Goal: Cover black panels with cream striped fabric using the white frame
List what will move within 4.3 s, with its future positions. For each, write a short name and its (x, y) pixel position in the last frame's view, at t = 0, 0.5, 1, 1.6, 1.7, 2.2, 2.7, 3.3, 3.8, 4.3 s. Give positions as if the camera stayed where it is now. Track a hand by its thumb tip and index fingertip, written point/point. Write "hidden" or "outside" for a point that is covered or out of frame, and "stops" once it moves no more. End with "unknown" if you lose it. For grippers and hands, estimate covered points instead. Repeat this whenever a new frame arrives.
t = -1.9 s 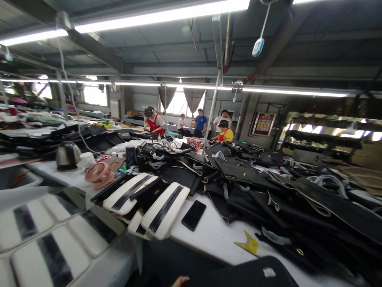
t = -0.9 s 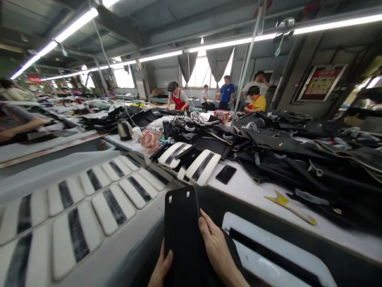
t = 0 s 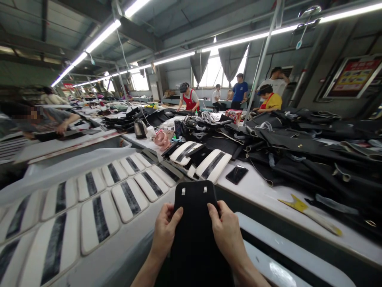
black bag with metal feet: (196, 234) (203, 238) (206, 251) (213, 258) (213, 258) (222, 258) (218, 255) (218, 266) (223, 263) (227, 252)
left hand: (181, 209)/(178, 211) (189, 215)/(184, 222) (190, 221)/(187, 236) (195, 220)/(192, 233) (196, 220)/(193, 233) (221, 237)/(210, 201) (227, 245)/(212, 202) (226, 245)/(214, 207) (224, 229)/(220, 210) (217, 214)/(220, 218)
right hand: (210, 203)/(212, 213) (217, 207)/(220, 219) (225, 218)/(228, 234) (231, 225)/(231, 237) (233, 227)/(233, 238) (242, 233)/(245, 231) (226, 216)/(225, 214) (236, 260)/(225, 260) (228, 218)/(227, 221) (255, 219)/(256, 216)

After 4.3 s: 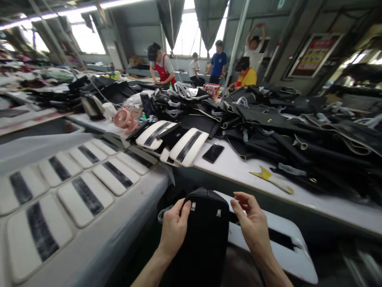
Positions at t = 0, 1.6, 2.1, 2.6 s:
black bag with metal feet: (202, 242) (155, 226) (166, 233) (174, 247)
left hand: (191, 202)/(194, 205) (98, 212)/(103, 204) unknown

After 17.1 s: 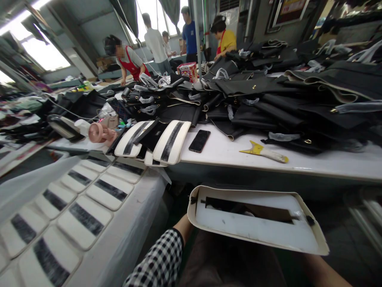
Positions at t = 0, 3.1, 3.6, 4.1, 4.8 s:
black open bag shell with cream lining: hidden (248, 202) (190, 183) (173, 182) (173, 182)

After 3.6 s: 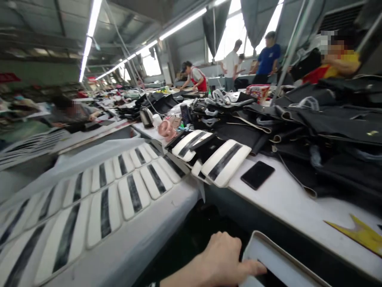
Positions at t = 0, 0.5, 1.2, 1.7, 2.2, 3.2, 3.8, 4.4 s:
black open bag shell with cream lining: (278, 261) (256, 246) stops
cream panel with black stripe: (226, 161) (226, 161) (224, 163) (224, 154) (216, 151) (202, 147) (223, 160) (229, 172)
cream panel with black stripe: hidden hidden hidden (224, 176) (223, 160) (241, 143) (335, 109) (363, 200)
left hand: (255, 263)/(241, 260) (198, 191)/(198, 189) (208, 168)/(203, 166) (211, 154)/(211, 156) unknown

